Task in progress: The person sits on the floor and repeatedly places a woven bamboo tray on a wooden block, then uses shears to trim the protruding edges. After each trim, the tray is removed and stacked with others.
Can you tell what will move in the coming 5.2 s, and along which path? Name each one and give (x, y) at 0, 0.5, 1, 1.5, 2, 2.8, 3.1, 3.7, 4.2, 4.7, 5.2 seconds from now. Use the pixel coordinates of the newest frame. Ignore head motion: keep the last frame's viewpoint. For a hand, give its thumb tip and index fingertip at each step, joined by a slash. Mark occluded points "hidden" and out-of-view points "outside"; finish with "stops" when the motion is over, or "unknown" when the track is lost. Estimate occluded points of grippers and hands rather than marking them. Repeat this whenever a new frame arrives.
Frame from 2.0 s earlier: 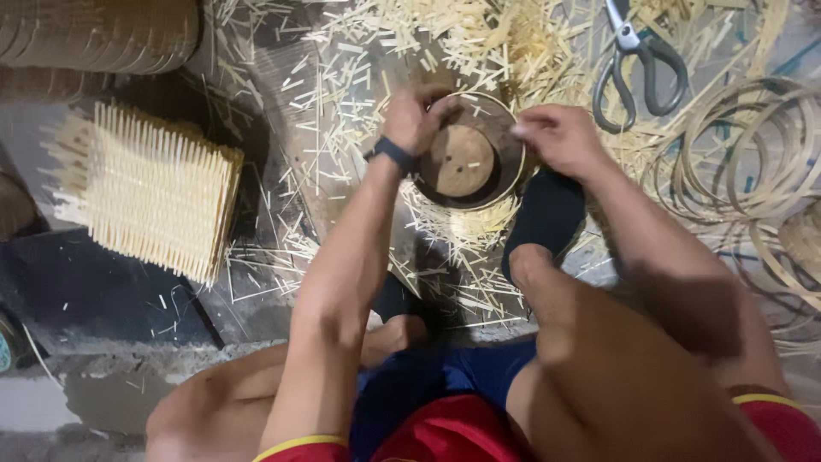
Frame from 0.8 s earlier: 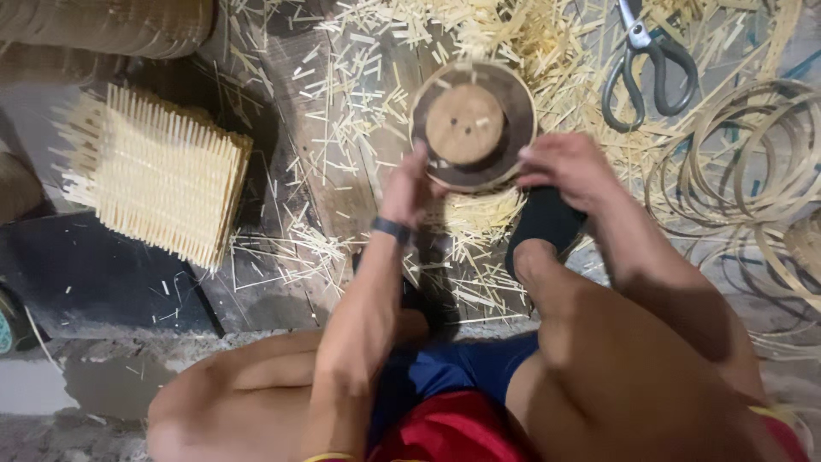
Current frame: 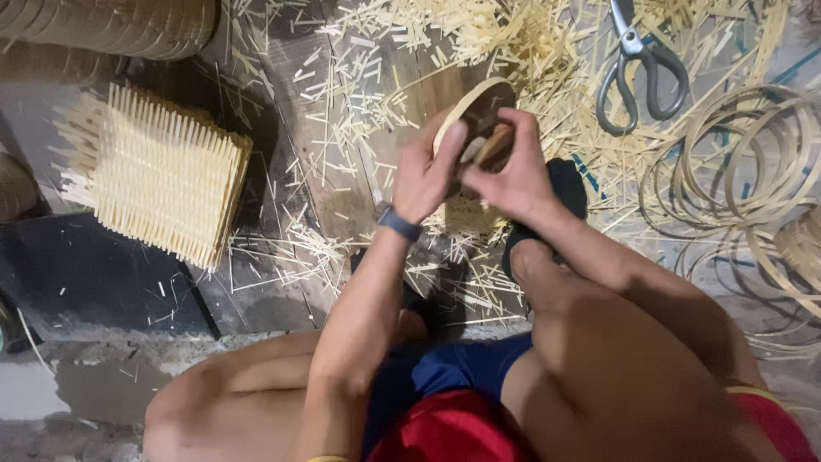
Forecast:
round wooden block: (485, 135) (558, 110) (582, 108) (593, 109) (565, 101) (493, 111) (460, 114) hidden hidden hidden hidden
round woven bamboo tray: (470, 118) (415, 112) (430, 101) outside outside hidden hidden hidden outside outside hidden
woven bamboo mat: (167, 176) (167, 176) (167, 176) (167, 176) (167, 176) (175, 158) (133, 136) (458, 128) (442, 129) stops
thin bamboo hoop: hidden hidden hidden hidden hidden hidden hidden hidden hidden (767, 177) (464, 137)
left hand: (455, 136)/(457, 121) (364, 140)/(375, 131) (404, 159)/(427, 141) outside outside (215, 180)/(200, 187) (151, 144)/(153, 138) (415, 159)/(381, 137) (398, 150)/(381, 142) (382, 98)/(378, 86) (353, 90)/(381, 101)
right hand: (463, 168)/(505, 113) (581, 135)/(579, 86) (602, 130)/(612, 86) (617, 125)/(628, 89) (587, 116)/(593, 71) (552, 99)/(539, 102) (517, 116)/(509, 117) (511, 118)/(514, 111) (556, 119)/(572, 100) (720, 145)/(713, 139) (578, 33)/(555, 67)

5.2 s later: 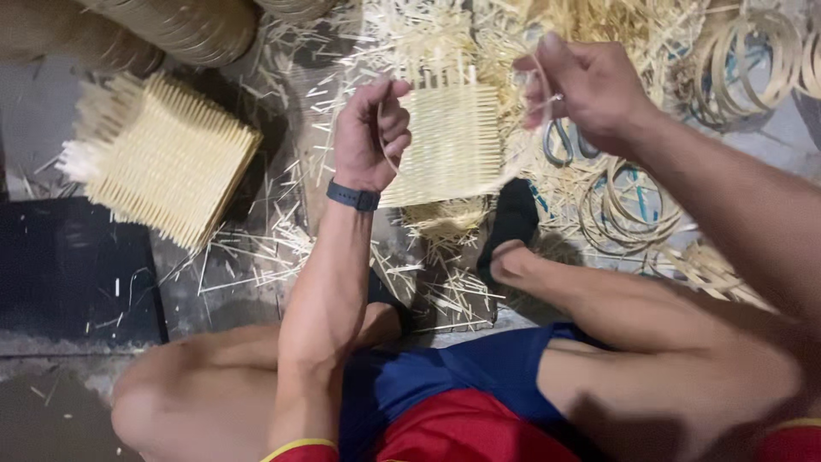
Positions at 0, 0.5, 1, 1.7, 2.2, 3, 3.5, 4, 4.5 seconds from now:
woven bamboo mat: (439, 141) (439, 141) (439, 141) (439, 141) (439, 141) (444, 126) (443, 150) (466, 117) (428, 140)
thin bamboo hoop: (462, 122) (433, 124) (431, 156) (435, 154) (439, 156) (445, 153) (444, 161) (462, 123) (419, 153)
left hand: (380, 82)/(401, 94) (355, 84)/(365, 105) (384, 157)/(376, 140) (387, 157)/(380, 154) (389, 157)/(382, 154) (425, 103)/(421, 110) (427, 107)/(423, 119) (432, 147)/(434, 125) (410, 170)/(390, 143)
right hand: (544, 45)/(525, 76) (488, 71)/(479, 98) (475, 140)/(479, 134) (482, 139)/(482, 135) (482, 141)/(487, 137) (428, 172)/(430, 139) (453, 104)/(450, 115) (627, 129)/(637, 125) (555, 169)/(575, 150)

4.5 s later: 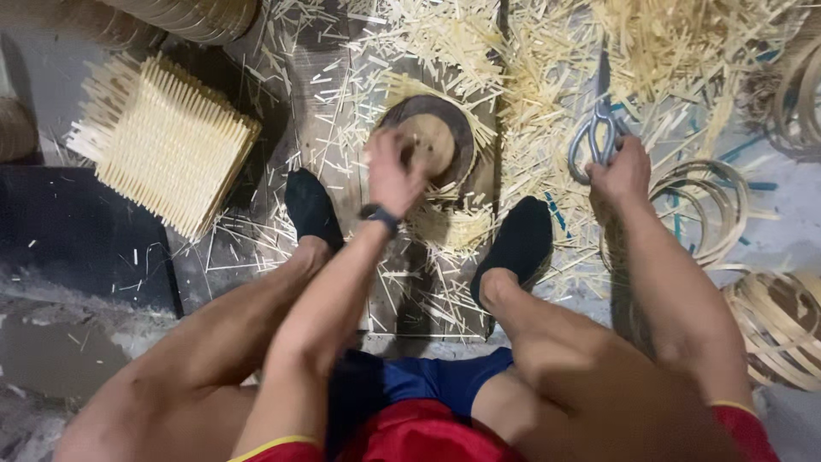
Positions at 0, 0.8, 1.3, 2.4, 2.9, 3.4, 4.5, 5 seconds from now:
round wooden block: (427, 144) (446, 140) (446, 144) (447, 146) (441, 148) (448, 155) (439, 154) (446, 157)
large metal shears: (602, 121) (518, 141) (530, 132) (525, 128) (527, 131) (524, 132) (525, 136) (518, 133)
thin bamboo hoop: (428, 141) (446, 140) (444, 142) (445, 144) (441, 146) (446, 152) stops
left hand: (418, 159)/(398, 129) (468, 175)/(429, 116) (456, 188)/(442, 119) (456, 187)/(441, 118) (464, 181)/(430, 116) (457, 195)/(454, 129) (463, 185)/(441, 123) (451, 203)/(467, 140)
right hand: (590, 167)/(619, 147) (528, 167)/(557, 149) (548, 152)/(563, 150) (544, 137)/(561, 141) (546, 147)/(563, 140) (540, 154)/(565, 136) (540, 151)/(561, 148) (537, 154)/(563, 142)

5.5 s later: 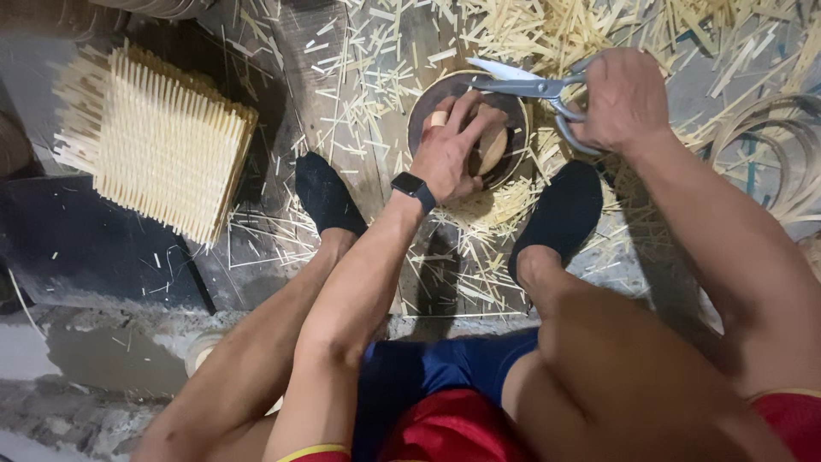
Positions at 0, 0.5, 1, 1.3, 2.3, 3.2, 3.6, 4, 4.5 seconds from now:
round wooden block: (471, 131) (474, 132) (489, 145) (482, 137) (484, 127) (628, 116) (621, 115) (619, 112) (514, 80)
large metal shears: (557, 90) (655, 40) stops
woven bamboo mat: (470, 130) (474, 130) (490, 140) (482, 136) (483, 126) (435, 108) outside outside hidden
thin bamboo hoop: (470, 130) (474, 130) (490, 140) (482, 136) (483, 126) (435, 108) outside outside hidden
left hand: (473, 187)/(503, 115) (464, 92)/(452, 63) (496, 77)/(491, 70) (434, 89)/(429, 93) (447, 155)/(448, 157) (455, 119)/(431, 91) (390, 68)/(412, 23) outside (274, 40)/outside
right hand: (573, 109)/(600, 88) (631, 87)/(678, 47) (532, 111)/(538, 114) (533, 135)/(540, 131) (528, 148)/(531, 159) (648, 131)/(635, 107) (644, 130)/(633, 99) (646, 136)/(637, 103) (535, 99)/(530, 77)

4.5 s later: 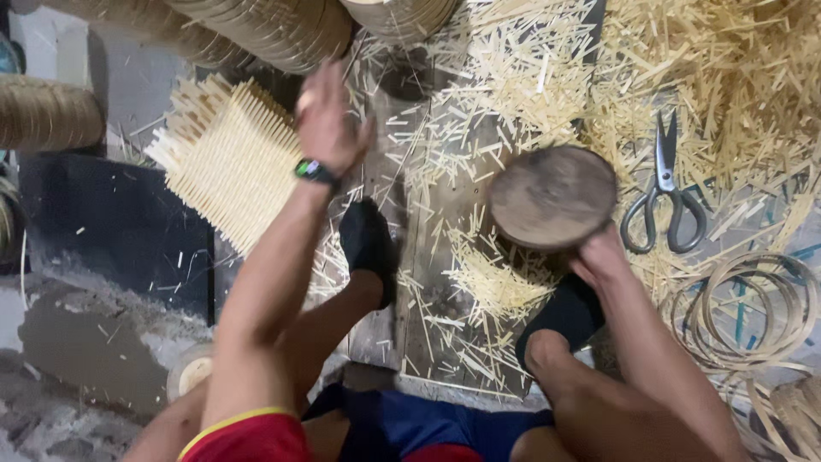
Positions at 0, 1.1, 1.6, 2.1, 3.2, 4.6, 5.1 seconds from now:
round wooden block: (553, 198) (500, 204) hidden hidden hidden hidden hidden
woven bamboo mat: (237, 164) (394, 149) (503, 207) (489, 210) (501, 239) stops
thin bamboo hoop: hidden hidden hidden hidden (614, 336) (497, 211) (502, 211)
left hand: (366, 118)/(331, 65) (408, 208)/(408, 197) (448, 205)/(428, 195) (438, 210)/(424, 198) (553, 226)/(573, 227) (430, 181)/(435, 182) (447, 200)/(440, 194)
right hand: (565, 215)/(561, 197) (589, 218)/(565, 214) (553, 227)/(558, 221) (664, 249)/(682, 246) (604, 284)/(633, 259) (563, 218)/(571, 208) (554, 218)/(559, 214)

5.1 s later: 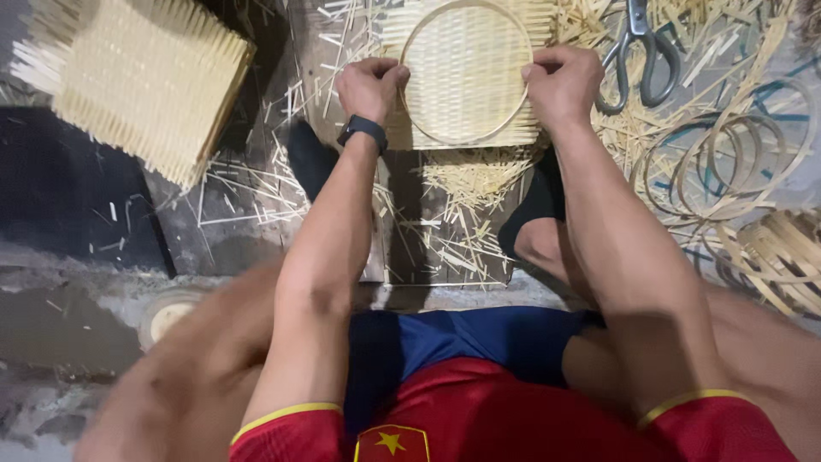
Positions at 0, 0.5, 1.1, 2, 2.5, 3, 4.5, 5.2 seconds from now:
large metal shears: (639, 41) (639, 41) (639, 41) (639, 41) (639, 41) (639, 41) (584, 56) (577, 43)
woven bamboo mat: (464, 74) (464, 74) (492, 61) (499, 48) (477, 71) (502, 37) (500, 42) (494, 40)
thin bamboo hoop: (466, 72) (470, 84) (486, 74) (489, 74) (475, 85) (491, 48) (482, 62) (478, 62)
left hand: (400, 71)/(390, 66) (407, 83)/(398, 79) (468, 16)/outside outside (465, 8)/(459, 26) (482, 42)/outside (498, 110)/(476, 20) (497, 118)/(492, 23)
right hand: (527, 69)/(532, 61) (530, 76)/(535, 72) (446, 154)/(447, 69) (447, 145)/(445, 73) (499, 2)/(503, 29) outside (592, 63)/(613, 52) (593, 57)/(616, 54)

